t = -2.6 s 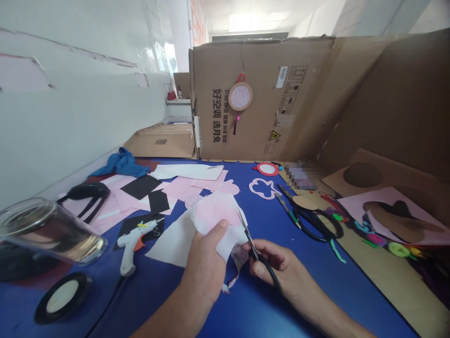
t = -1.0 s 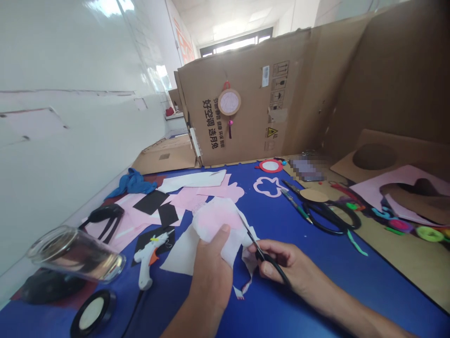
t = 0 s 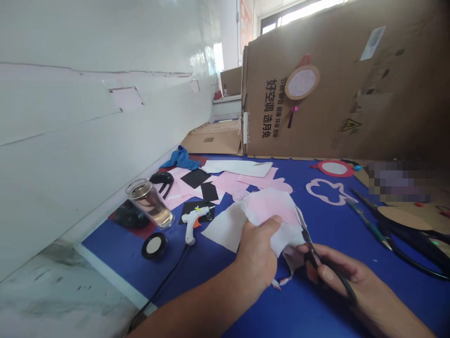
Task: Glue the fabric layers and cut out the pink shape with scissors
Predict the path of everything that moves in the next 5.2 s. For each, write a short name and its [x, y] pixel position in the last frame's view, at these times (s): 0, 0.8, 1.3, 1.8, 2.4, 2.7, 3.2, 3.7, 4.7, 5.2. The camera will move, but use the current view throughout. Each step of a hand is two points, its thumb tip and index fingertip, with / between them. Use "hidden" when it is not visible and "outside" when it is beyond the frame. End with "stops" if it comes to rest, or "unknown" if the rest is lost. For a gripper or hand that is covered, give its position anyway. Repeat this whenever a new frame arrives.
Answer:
small black-handled scissors: [314, 255] [315, 252] [316, 250] [317, 251] [317, 251] [316, 251] [317, 251] [319, 251] [323, 253] [324, 254]
left hand: [284, 215]/[270, 202] [286, 211]/[267, 198] [287, 211]/[271, 198] [287, 210]/[272, 197] [290, 212]/[273, 198] [289, 212]/[273, 198] [289, 211]/[273, 197] [290, 212]/[272, 195] [291, 212]/[275, 196] [293, 214]/[281, 198]
right hand: [306, 263]/[292, 250] [315, 262]/[296, 248] [313, 263]/[296, 251] [311, 262]/[297, 251] [313, 264]/[295, 251] [315, 263]/[295, 251] [314, 263]/[296, 251] [317, 265]/[300, 254] [319, 266]/[303, 258] [321, 269]/[303, 256]

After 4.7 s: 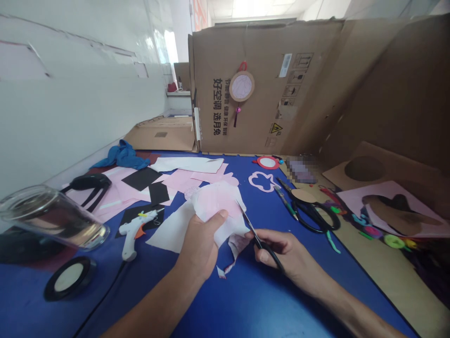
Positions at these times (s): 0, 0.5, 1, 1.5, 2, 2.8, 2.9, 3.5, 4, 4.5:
left hand: [231, 207]/[221, 194] [233, 210]/[225, 195] [233, 210]/[225, 195] [233, 208]/[226, 196] [235, 210]/[228, 196] [236, 209]/[230, 198] [236, 209]/[230, 198] [238, 212]/[234, 202] [236, 210]/[229, 201] [235, 211]/[230, 202]

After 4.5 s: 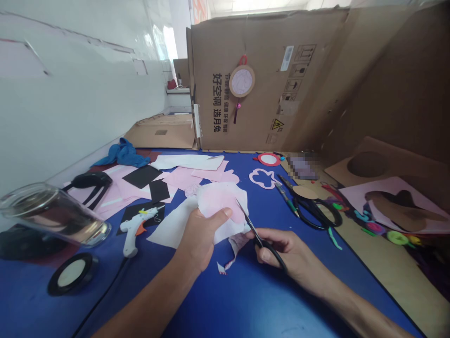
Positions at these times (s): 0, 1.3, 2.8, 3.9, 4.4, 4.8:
right hand: [256, 252]/[243, 248] [257, 255]/[245, 247] [254, 254]/[246, 246] [253, 251]/[247, 250] [253, 252]/[249, 251] [254, 252]/[251, 253]

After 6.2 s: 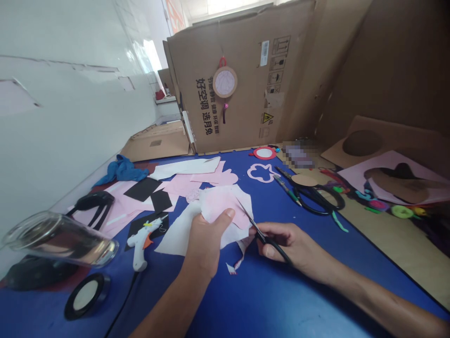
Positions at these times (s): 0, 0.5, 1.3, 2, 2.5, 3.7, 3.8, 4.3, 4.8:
pink and white layered fabric piece: [226, 210] [226, 210] [226, 211] [227, 212] [227, 216] [230, 234] [231, 235] [234, 238] [235, 239]
small black-handled scissors: [261, 235] [261, 235] [261, 234] [261, 234] [263, 236] [267, 242] [268, 244] stops
left hand: [234, 208]/[231, 205] [234, 208]/[230, 204] [235, 208]/[230, 204] [235, 210]/[229, 204] [226, 203]/[227, 197] [224, 210]/[221, 215] [226, 213]/[220, 216] [236, 224]/[231, 222] [240, 225]/[236, 225]
right hand: [260, 251]/[258, 252] [259, 248]/[260, 253] [258, 247]/[258, 251] [258, 248]/[259, 251] [262, 252]/[253, 250] [270, 262]/[258, 256] stops

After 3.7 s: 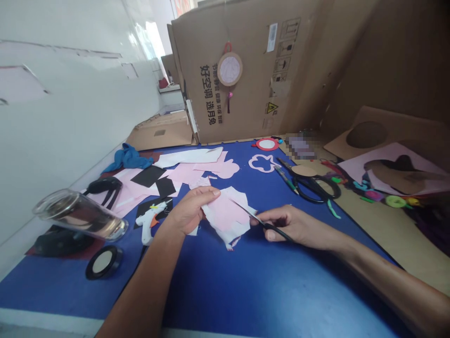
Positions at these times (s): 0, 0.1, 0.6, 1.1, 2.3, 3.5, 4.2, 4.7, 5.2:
pink and white layered fabric piece: [228, 214] [229, 215] [231, 218] [233, 219] [238, 217] stops
left hand: [223, 193]/[221, 198] [225, 196]/[220, 199] [233, 206]/[230, 205] [237, 207]/[234, 208] [242, 202]/[241, 206] [242, 202]/[238, 205] [243, 202]/[239, 206] [243, 201]/[240, 206] [241, 200]/[235, 201]
right hand: [262, 238]/[253, 235] [262, 238]/[255, 236] [262, 239]/[253, 236] [262, 239]/[254, 238] [265, 237]/[246, 231] [262, 237]/[248, 235] [262, 236]/[245, 232] [261, 236]/[243, 229] [260, 234]/[247, 232]

